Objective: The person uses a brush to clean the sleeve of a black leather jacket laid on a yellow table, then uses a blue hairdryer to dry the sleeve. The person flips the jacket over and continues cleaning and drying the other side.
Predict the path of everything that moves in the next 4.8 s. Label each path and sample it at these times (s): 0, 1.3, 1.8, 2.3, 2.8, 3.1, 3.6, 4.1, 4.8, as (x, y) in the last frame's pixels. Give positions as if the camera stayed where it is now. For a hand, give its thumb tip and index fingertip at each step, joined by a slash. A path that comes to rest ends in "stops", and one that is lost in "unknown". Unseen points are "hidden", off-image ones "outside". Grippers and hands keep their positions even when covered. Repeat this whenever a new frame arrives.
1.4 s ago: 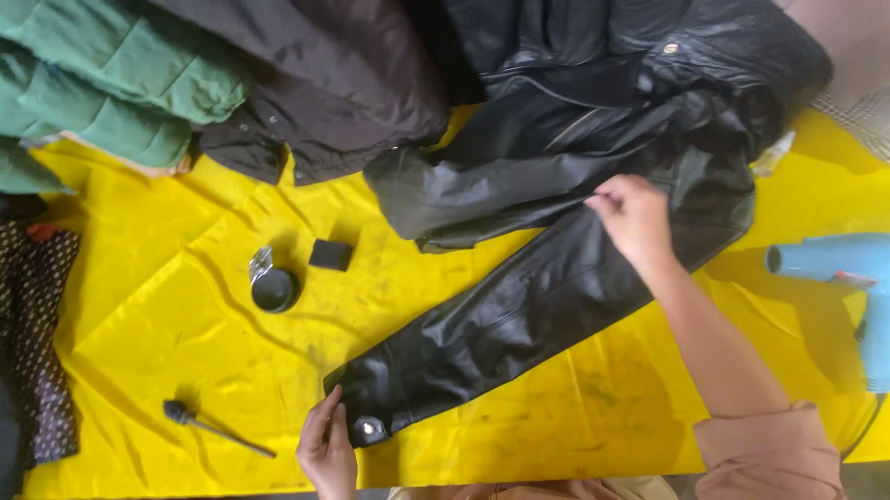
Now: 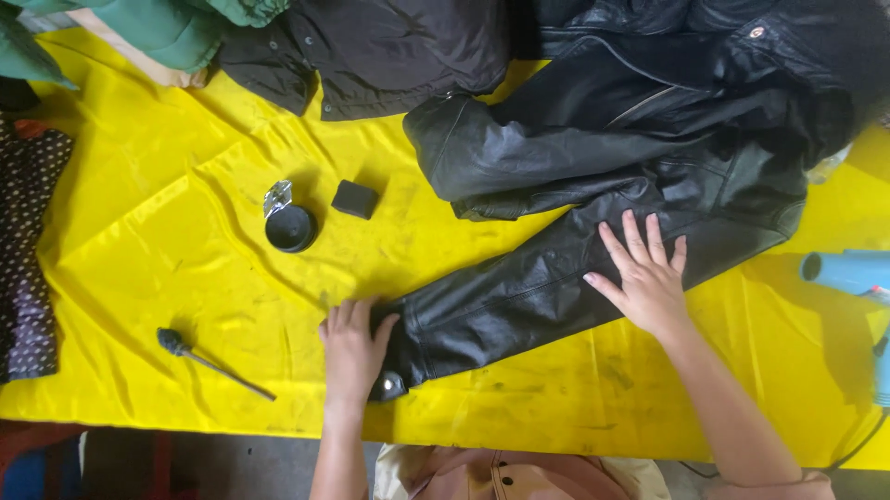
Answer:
blue hairdryer: (862, 275) outside (730, 293) (601, 247) (522, 256) (465, 278) (565, 250) (459, 292) (382, 315)
left hand: (394, 318)/(380, 300) (300, 391)/(294, 375) (304, 390)/(306, 376) (306, 393)/(310, 380) stops
right hand: (590, 276)/(601, 228) (865, 320)/(887, 329) (683, 344)/(709, 321) (606, 296)/(631, 298) (536, 298)/(545, 282) (487, 313)/(492, 292) (577, 296)/(592, 277) (483, 325)/(485, 300) (410, 342)/(407, 318)

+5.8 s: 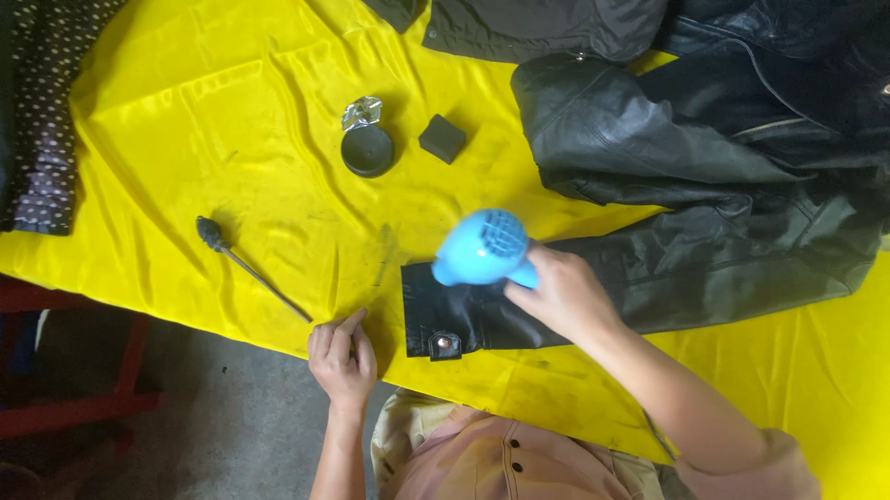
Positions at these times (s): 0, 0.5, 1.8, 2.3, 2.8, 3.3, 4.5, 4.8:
blue hairdryer: (484, 250) (516, 259) (587, 302) (630, 307) (566, 323) (713, 268) (706, 250) (673, 242)
right hand: (504, 285)/(518, 270) (530, 295)/(544, 281) (612, 344)/(622, 334) (653, 352)/(673, 355) (595, 365)/(600, 353) (712, 316)/(727, 312) (705, 294)/(730, 305) (674, 290)/(688, 289)

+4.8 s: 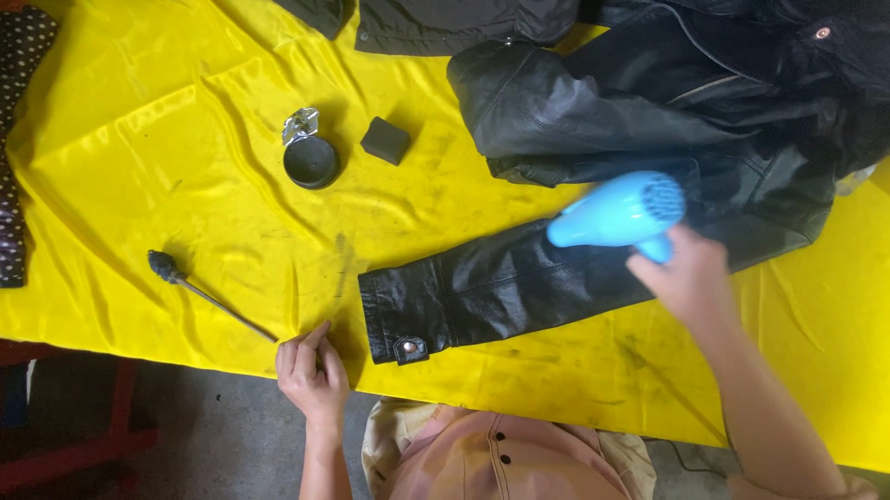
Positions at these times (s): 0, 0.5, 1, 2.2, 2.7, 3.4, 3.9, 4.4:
black leather jacket: (679, 139) (679, 139) (679, 139) (679, 139) (679, 139) (679, 139) (691, 143) (653, 106)
blue hairdryer: (623, 214) (432, 270) (401, 308) (538, 263) (756, 295) outside stops
left hand: (317, 338)/(324, 325) (317, 337)/(325, 324) (316, 339)/(325, 323) (320, 337)/(327, 325) (318, 333)/(323, 320) (572, 161)/(577, 86) outside unknown
right hand: (630, 262)/(645, 258) (470, 303)/(471, 284) (455, 331)/(450, 315) (556, 308)/(563, 280) unknown

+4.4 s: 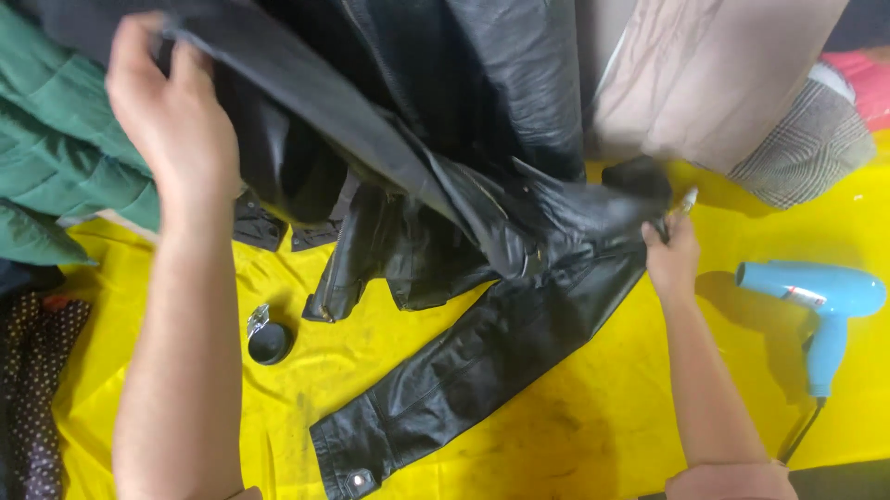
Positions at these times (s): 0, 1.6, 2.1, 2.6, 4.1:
black leather jacket: (466, 229) (421, 143) (414, 240) (409, 303) (440, 356)
left hand: (183, 44)/(188, 30) outside unknown

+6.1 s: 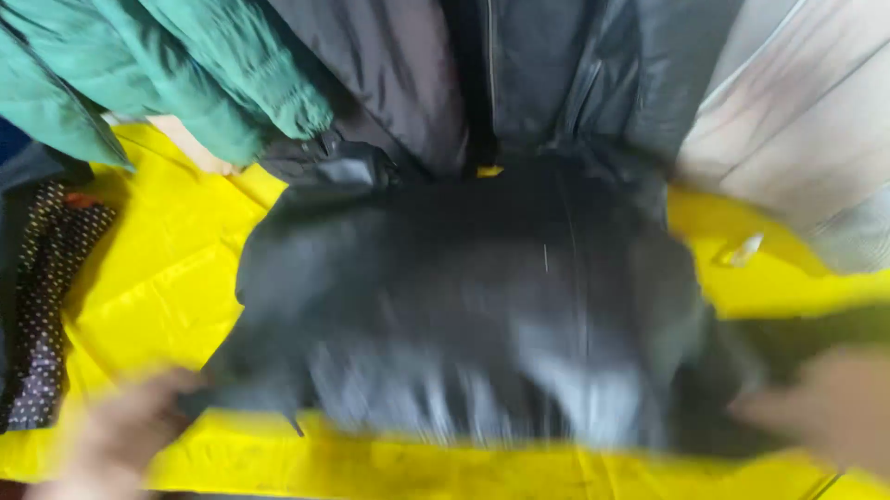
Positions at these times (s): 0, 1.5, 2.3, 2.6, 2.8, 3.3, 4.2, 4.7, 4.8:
black leather jacket: (480, 292) (501, 336) (513, 325) (517, 323) (515, 322) (511, 327) (462, 315) (467, 322) (467, 325)
round black polish tin with foil: (282, 293) (282, 293) (282, 293) (293, 296) (247, 298) (173, 335) stops
thin brush with black head: (236, 419) (236, 419) (236, 419) (236, 419) (236, 419) (243, 379) (174, 417) stops
left hand: (185, 416)/(199, 374) (407, 370)/(412, 333) (275, 297)/(238, 273) (311, 307)/(283, 274) (276, 308)/(233, 285) (211, 379)/(232, 354) (162, 408)/(173, 402) (270, 353)/(270, 341) (319, 332)/(305, 323)

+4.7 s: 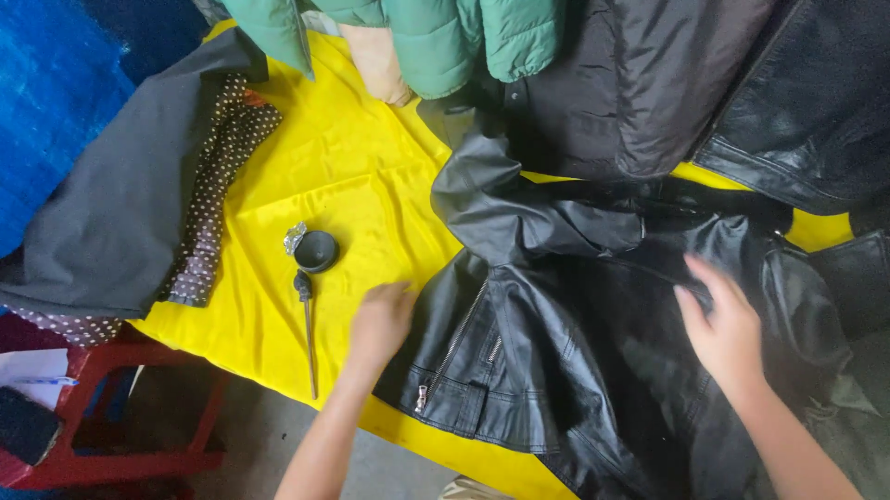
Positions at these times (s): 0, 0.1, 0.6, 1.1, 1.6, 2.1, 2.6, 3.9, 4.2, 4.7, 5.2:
black leather jacket: (640, 333) (639, 337) (642, 358) (647, 350) (616, 332) (614, 331) (614, 338) (611, 346) (612, 343) (610, 335) (631, 354)
left hand: (410, 299)/(408, 286) (460, 292)/(444, 277) (408, 255)/(395, 218) (483, 250)/(477, 251) (442, 242)/(439, 241) (426, 250)/(413, 243) (422, 243)/(419, 229) (434, 246)/(420, 229) (413, 246)/(413, 236) (376, 253)/(397, 243) (453, 285)/(457, 272)
right hand: (678, 294)/(684, 263) (704, 336)/(709, 303) (741, 360)/(749, 325) (630, 294)/(621, 254) (587, 209)/(583, 196) (587, 293)/(586, 270) (582, 283)/(584, 288) (584, 311)/(585, 306) (578, 286)/(594, 287) (565, 192)/(589, 138) (798, 409)/(790, 373)

